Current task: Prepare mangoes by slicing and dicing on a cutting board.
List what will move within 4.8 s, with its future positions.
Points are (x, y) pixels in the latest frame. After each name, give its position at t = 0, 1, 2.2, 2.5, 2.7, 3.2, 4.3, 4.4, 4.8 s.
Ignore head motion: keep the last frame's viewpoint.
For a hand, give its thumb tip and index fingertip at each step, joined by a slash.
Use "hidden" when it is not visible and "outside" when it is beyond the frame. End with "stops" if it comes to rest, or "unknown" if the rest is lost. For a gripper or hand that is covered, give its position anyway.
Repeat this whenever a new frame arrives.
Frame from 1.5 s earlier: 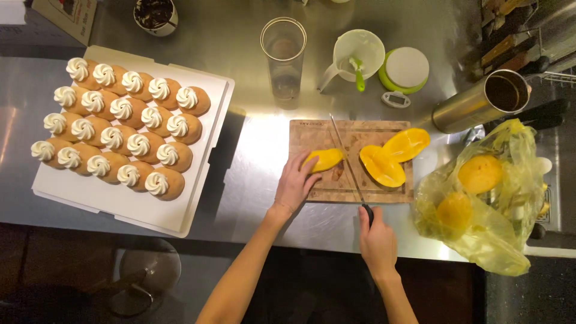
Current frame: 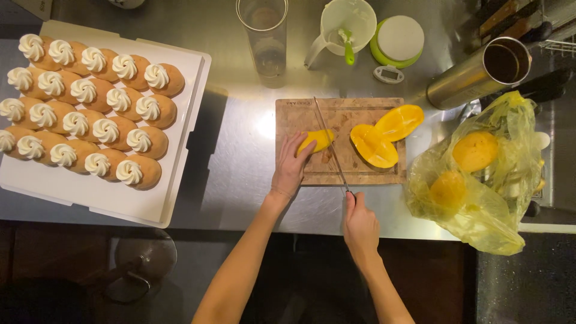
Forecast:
long knife with black handle: (335, 155) (330, 164) (327, 170) (327, 170) (328, 168) (328, 169) (359, 173) (352, 177) (344, 177)
peeled mango flesh: (315, 142) (301, 142) (311, 143) (311, 143) (312, 143) (312, 142) (296, 131) stops
rounded mango end chunk: hidden hidden hidden hidden hidden hidden hidden (322, 158) (330, 147)
left hand: (304, 158)/(313, 141) (306, 155)/(316, 140) (307, 157)/(312, 140) (308, 158)/(312, 140) (310, 158)/(314, 141) (306, 158)/(311, 141) (310, 159)/(327, 151) (314, 158)/(326, 147) (327, 157)/(323, 142)
right hand: (348, 196)/(354, 203) (345, 201)/(351, 208) (342, 209)/(347, 217) (342, 210)/(348, 218) (340, 205)/(347, 214) (340, 206)/(347, 213) (373, 217)/(364, 231) (369, 221)/(361, 233) (354, 217)/(361, 227)

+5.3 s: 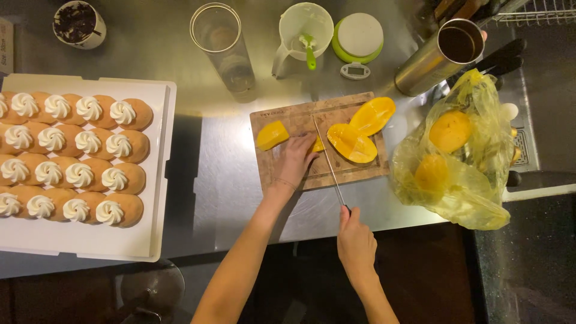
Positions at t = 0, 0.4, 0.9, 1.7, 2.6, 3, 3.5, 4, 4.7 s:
long knife with black handle: (331, 170) (332, 173) (330, 168) (329, 169) (328, 170) (329, 169) (315, 169) (305, 174) (312, 162)
peeled mango flesh: (272, 135) (272, 135) (272, 135) (272, 135) (272, 135) (272, 135) (277, 155) (263, 147) (269, 162)
left hand: (316, 154)/(314, 136) (314, 157)/(312, 147) (317, 160)/(313, 144) (319, 157)/(316, 140) (315, 153)/(314, 139) (316, 154)/(315, 139) (288, 156)/(279, 133) (274, 145)/(249, 120) (291, 159)/(269, 131)
right hand: (342, 210)/(351, 220) (343, 213)/(351, 221) (341, 206)/(348, 213) (338, 204)/(347, 213) (339, 208)/(347, 218) (341, 207)/(345, 214) (326, 205)/(328, 214) (320, 208)/(325, 213) (328, 202)/(335, 206)

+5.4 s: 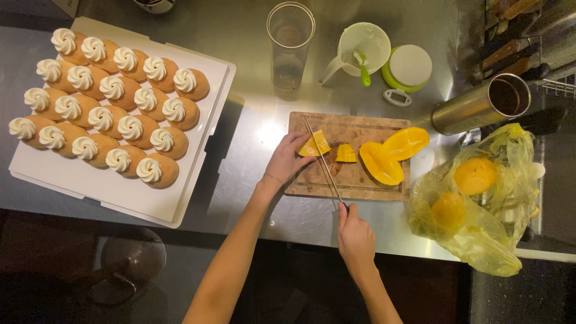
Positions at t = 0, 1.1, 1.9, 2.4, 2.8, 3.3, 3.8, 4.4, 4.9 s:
long knife with black handle: (328, 168) (325, 169) (328, 169) (319, 178) (323, 181) (367, 167) (351, 181) (339, 184) (339, 185)
peeled mango flesh: (314, 145) (312, 144) (313, 146) (309, 149) (310, 150) (331, 143) (316, 130) stops
crescent mango slice: hidden hidden hidden (323, 137) (323, 137) (325, 151) (327, 166) (331, 153) (332, 152)
left hand: (313, 159)/(308, 134) (311, 159)/(305, 134) (312, 165)/(305, 140) (305, 160)/(299, 143) (307, 162)/(302, 146) (332, 154)/(321, 133) (342, 174)/(321, 157) (322, 162)/(320, 149) (320, 162)/(323, 149)
right hand: (340, 207)/(349, 216) (338, 206)/(348, 215) (342, 210)/(348, 217) (333, 216)/(343, 224) (335, 218)/(345, 225) (367, 212)/(360, 212) (361, 222)/(360, 221) (351, 227)/(358, 226) (348, 227)/(358, 227)

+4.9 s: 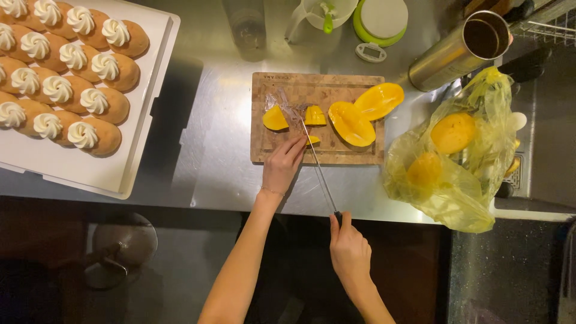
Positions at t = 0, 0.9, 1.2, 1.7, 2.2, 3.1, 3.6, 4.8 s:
long knife with black handle: (322, 175) (302, 159) (299, 156) (300, 155) (300, 155) (297, 150) (296, 156) (304, 170)
peeled mango flesh: (275, 118) (264, 127) (266, 125) (276, 117) (281, 118) (288, 122) (291, 128) (282, 138)
crescent mango slice: (311, 140) (315, 152) stops
left hand: (302, 151)/(304, 137) (282, 139)/(270, 112) (281, 138)/(273, 114) (282, 133)/(278, 116) (283, 133)/(280, 117) (282, 133)/(278, 118) (273, 114)/(270, 106) (282, 145)/(277, 131)
right hand: (332, 219)/(343, 218) (311, 198)/(323, 200) (309, 197)/(321, 199) (308, 195)/(320, 199) (306, 195)/(318, 198) (307, 190)/(321, 194) (307, 196)/(317, 197) (316, 213)/(329, 220)

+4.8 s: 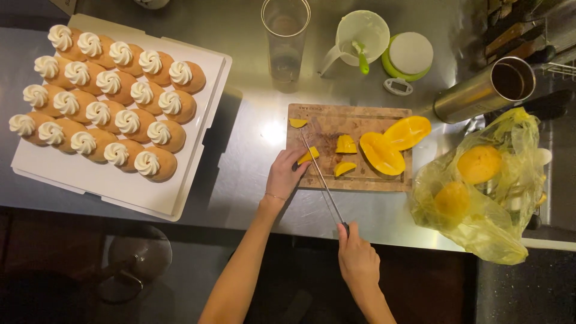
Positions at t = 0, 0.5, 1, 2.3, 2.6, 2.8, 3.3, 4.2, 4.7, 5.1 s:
long knife with black handle: (327, 187) (323, 185) (324, 190) (332, 188) (332, 186) (333, 186) (341, 190) (333, 189) (341, 191) (341, 188)
peeled mango flesh: (309, 156) (306, 156) (310, 154) (323, 162) (326, 164) (327, 165) (326, 164) (329, 165) (319, 164) (320, 156)
small mango cube: hidden hidden (291, 145) (310, 144) stops
left hand: (308, 163)/(304, 149) (306, 164)/(303, 150) (294, 149)/(289, 135) (319, 168)/(320, 160) (322, 170)/(323, 162) (322, 170)/(322, 162) (322, 170)/(322, 162) (323, 169)/(324, 163) (320, 164)/(316, 157) (320, 163)/(314, 157)
right hand: (338, 228)/(351, 236) (335, 227)/(347, 233) (338, 230)/(350, 228) (340, 229)/(349, 233) (339, 226)/(350, 234) (341, 223)/(349, 229) (347, 231)/(355, 235) (340, 227)/(348, 234) (353, 229)/(360, 227) (350, 227)/(357, 231)

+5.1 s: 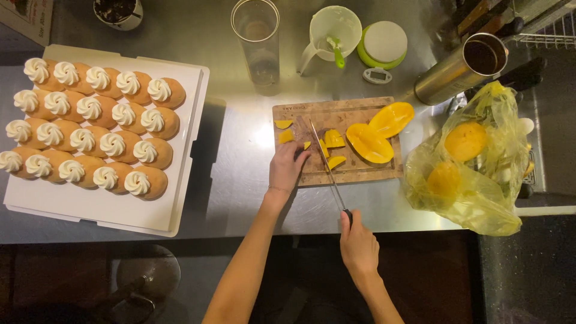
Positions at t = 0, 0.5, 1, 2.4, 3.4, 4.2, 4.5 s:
long knife with black handle: (331, 176) (322, 176) (324, 179) (323, 183) (331, 167) (362, 152) (363, 151)
peeled mango flesh: (307, 145) (309, 143) (310, 141) (301, 133) (301, 133) hidden hidden
left hand: (307, 153)/(301, 146) (306, 150)/(307, 143) (303, 151)/(306, 144) (294, 160)/(295, 151) (300, 157)/(296, 150) (329, 136)/(329, 129) (317, 127)/(320, 120)
right hand: (343, 215)/(351, 217) (333, 215)/(342, 220) (339, 226)/(350, 222) (345, 223)/(354, 226) (362, 214)/(365, 219) (378, 199)/(370, 209) (379, 198)/(371, 207)

